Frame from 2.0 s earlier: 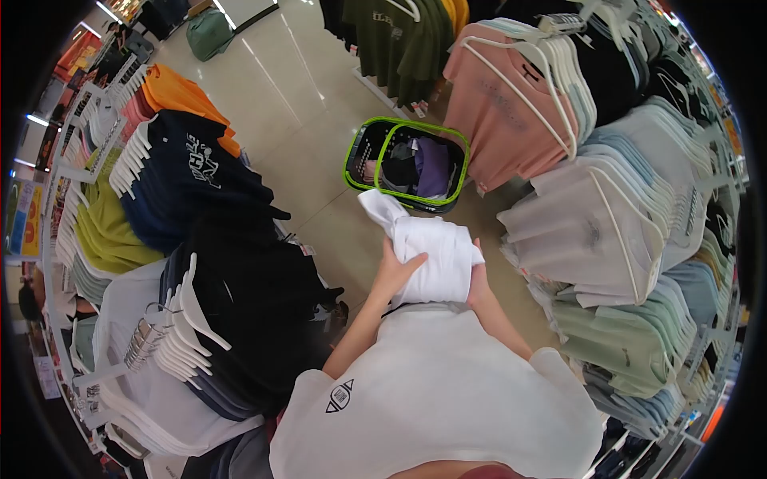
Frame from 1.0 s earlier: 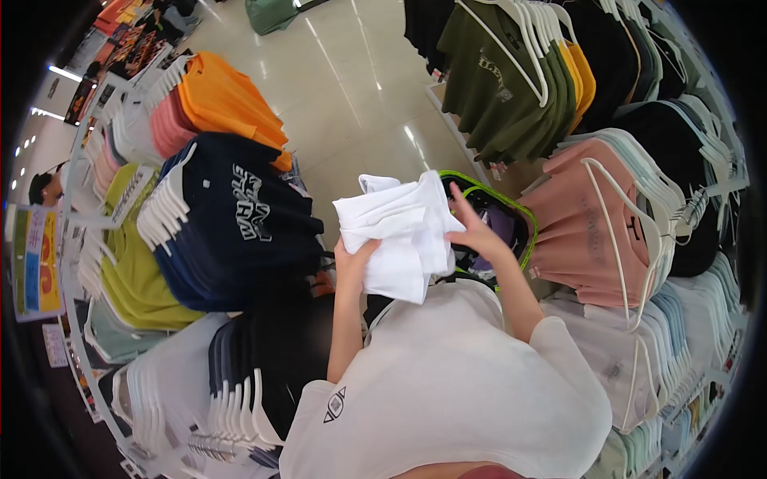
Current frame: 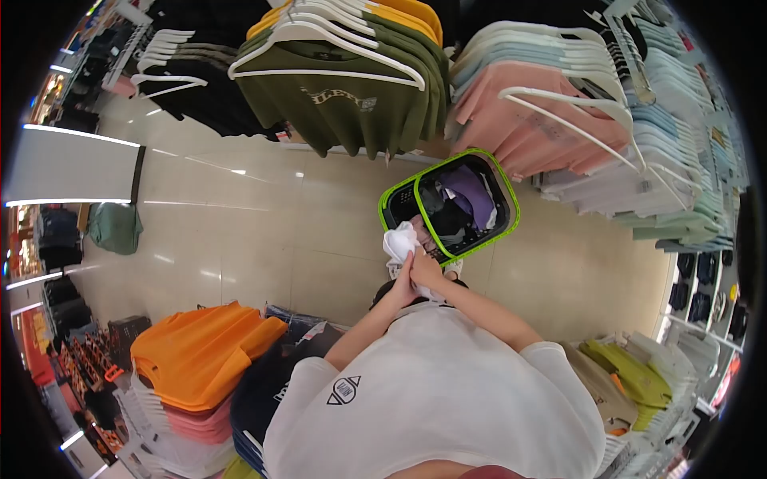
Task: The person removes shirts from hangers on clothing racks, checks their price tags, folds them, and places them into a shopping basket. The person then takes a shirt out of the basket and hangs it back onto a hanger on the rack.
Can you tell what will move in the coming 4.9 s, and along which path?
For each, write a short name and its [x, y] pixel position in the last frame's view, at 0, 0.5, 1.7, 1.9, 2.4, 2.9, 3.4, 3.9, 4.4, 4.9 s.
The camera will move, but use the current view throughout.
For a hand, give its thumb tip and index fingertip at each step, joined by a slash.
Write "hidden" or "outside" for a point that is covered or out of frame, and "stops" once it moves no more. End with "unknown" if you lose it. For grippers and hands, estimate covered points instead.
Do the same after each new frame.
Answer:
white T-shirt: [404, 248] [414, 226] stops
mint green T-shirt: [669, 216] [669, 216] [669, 216] [669, 216] [669, 216] [669, 216] [669, 218] [671, 220] [669, 221] [652, 225]
white plastic hanger: hidden hidden [719, 229] [719, 229] [719, 229] [719, 229] [719, 226] [718, 228] [718, 227] [700, 225]
left hand: [406, 253]/[424, 255] [380, 285]/[376, 281] [557, 288]/[557, 285] [561, 259]/[558, 258] [632, 272]/[629, 267] [709, 234]/[714, 229] [706, 225]/[707, 222] [707, 227]/[709, 225] [712, 229]/[713, 227] [694, 231]/[691, 222]
right hand: [408, 266]/[420, 251] [451, 288]/[453, 276] [527, 365]/[523, 363] [554, 352]/[551, 350] [617, 332]/[617, 329] [620, 341]/[616, 341] [656, 308]/[656, 304] [694, 269]/[694, 265] [714, 239]/[717, 234] [700, 233]/[701, 225]

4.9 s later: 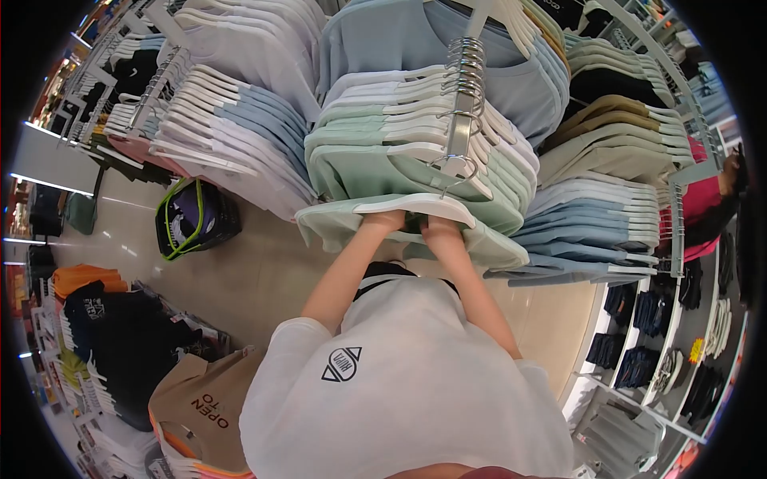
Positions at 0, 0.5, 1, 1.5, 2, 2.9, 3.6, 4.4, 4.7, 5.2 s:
mint green T-shirt: [407, 232] [402, 229] [389, 206] [383, 207] [383, 209] [388, 209] [408, 217] [422, 226] [416, 234] [416, 234]
white plastic hanger: [425, 204] [428, 192] stops
left hand: [409, 220]/[405, 203] [412, 222]/[417, 214] [411, 228]/[421, 215] [412, 236]/[420, 217] [413, 241]/[420, 222] [425, 249]/[427, 218] [391, 207]/[384, 202] [417, 221]/[417, 208] [400, 243]/[405, 235] [402, 297]/[405, 288]
right hand: [423, 222]/[427, 203] [431, 229]/[434, 215] [445, 234]/[444, 240] [449, 232]/[447, 241] [449, 234]/[448, 243] [458, 234]/[451, 241] [473, 233]/[462, 234] [472, 262]/[461, 262] [494, 274]/[489, 270] [495, 285]/[504, 273]

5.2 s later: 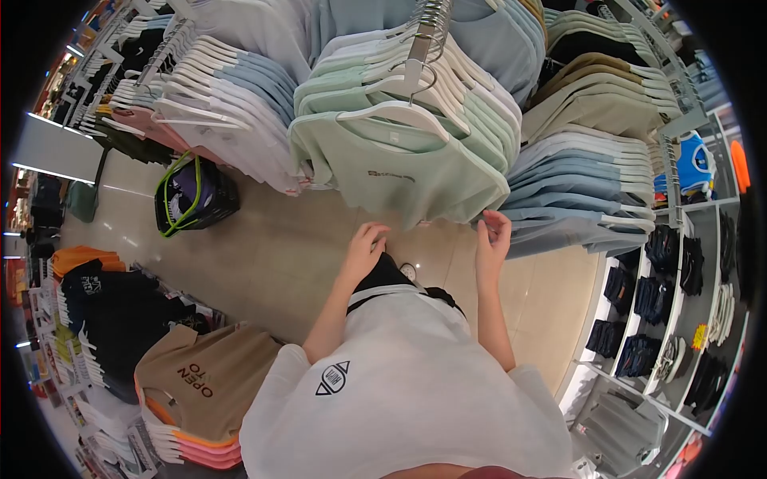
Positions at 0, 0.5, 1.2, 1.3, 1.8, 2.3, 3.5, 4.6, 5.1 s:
mint green T-shirt: [395, 175] [396, 171] [383, 191] [385, 191] [408, 190] [419, 202] [474, 294] [499, 329] [509, 339]
left hand: [383, 240]/[387, 231] [384, 241]/[389, 231] [393, 250]/[397, 238] [396, 249]/[400, 239] [387, 243]/[388, 239] [452, 282]/[456, 275] [495, 382]/[494, 369] [522, 417]/[523, 393] [506, 424]/[519, 431]
right hand: [480, 224]/[488, 212] [455, 196]/[459, 197] [397, 218]/[392, 234] [407, 216]/[391, 230] [451, 224]/[428, 225] [446, 316]/[442, 301] [518, 380]/[511, 351] [541, 395]/[526, 375] [546, 394]/[537, 385]

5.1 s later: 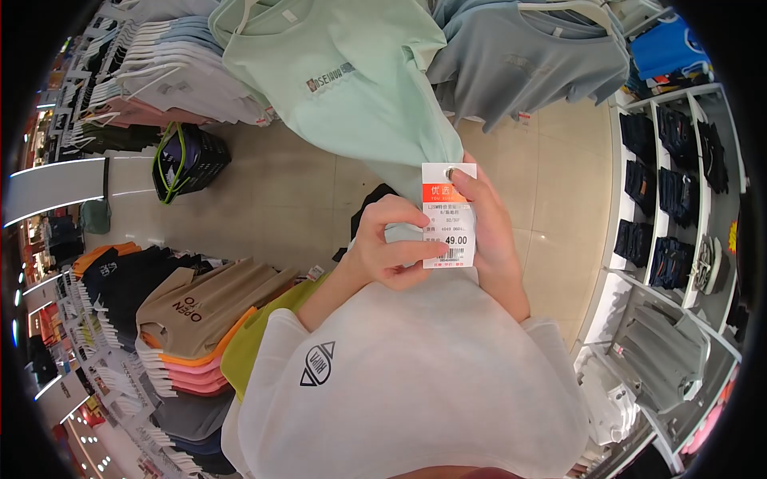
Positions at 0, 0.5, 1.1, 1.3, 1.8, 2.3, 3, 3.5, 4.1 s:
mint green T-shirt: [338, 79] [349, 90] [365, 90] [364, 87] [348, 81] [283, 77] [261, 43] [239, 30] [253, 23]
left hand: [426, 252]/[438, 254] [437, 262]/[446, 259] [451, 259]/[456, 257] [461, 257]/[455, 251] [464, 278]/[440, 242] [396, 218]/[363, 202] [282, 103]/[280, 100] [206, 60]/[205, 55] [220, 25]/[222, 16]
right hand: [458, 169]/[440, 159] [483, 192]/[462, 173] [483, 264]/[475, 178] [477, 258]/[474, 174] [463, 247]/[455, 169] [394, 198]/[372, 145] [409, 135]/[413, 136] outside outside

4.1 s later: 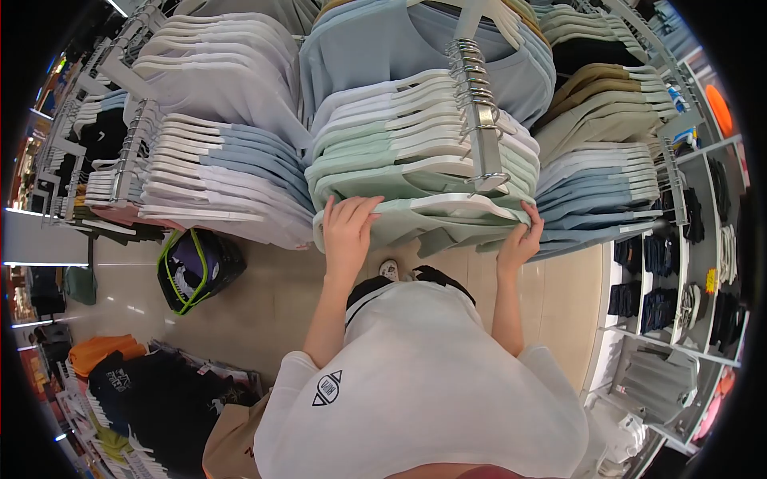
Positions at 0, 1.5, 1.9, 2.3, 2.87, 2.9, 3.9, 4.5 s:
mint green T-shirt: [422, 228] [444, 239] [432, 268] [439, 317] [469, 315] [466, 317] [505, 317] [515, 326]
white plastic hanger: [461, 202] [490, 225] [473, 217] stops
left hand: [372, 214]/[376, 199] [426, 210]/[429, 205] [353, 276]/[350, 273] [408, 325]/[402, 328] [425, 343]/[422, 343] [424, 343]/[420, 343] [523, 335]/[530, 310] [515, 318]/[512, 300]
right hand: [526, 224]/[527, 206] [516, 234]/[499, 231] [485, 258]/[473, 258] [474, 299]/[469, 296] [511, 280]/[513, 264] [511, 283]/[512, 267] [518, 334]/[503, 320] [568, 333]/[555, 323]

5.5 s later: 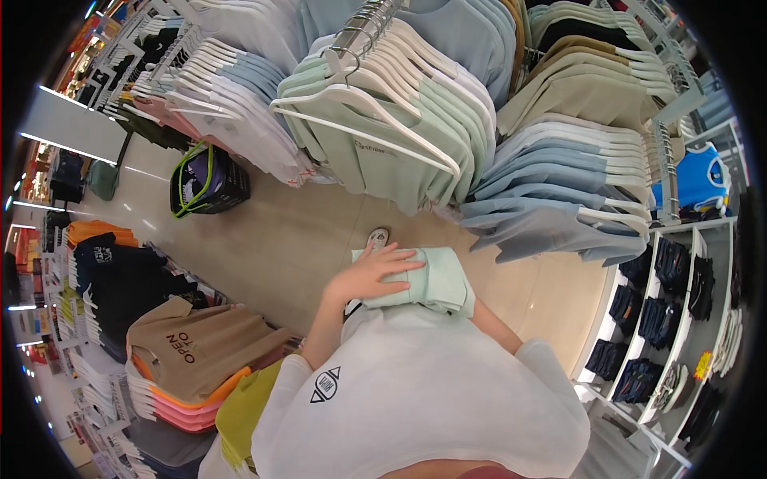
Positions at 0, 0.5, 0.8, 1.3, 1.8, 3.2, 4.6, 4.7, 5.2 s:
mint green T-shirt: [419, 280] [410, 266] [403, 260] [426, 271] [411, 289] [184, 247] [139, 193] [138, 192] [135, 174]
left hand: [401, 277]/[412, 256] [394, 256]/[411, 249] [409, 262]/[416, 244] [423, 279]/[432, 267] [369, 317]/[363, 251] [179, 252]/[182, 251] [137, 197]/[138, 197] [137, 197]/[137, 197] [132, 181]/[133, 178]
right hand: [427, 274]/[416, 256] [445, 242]/[411, 245] [465, 251]/[449, 229] [415, 240]/[407, 225] [390, 258]/[386, 268] [181, 235]/[188, 227] [136, 194]/[145, 185] [135, 194]/[145, 185] [133, 178]/[142, 168]

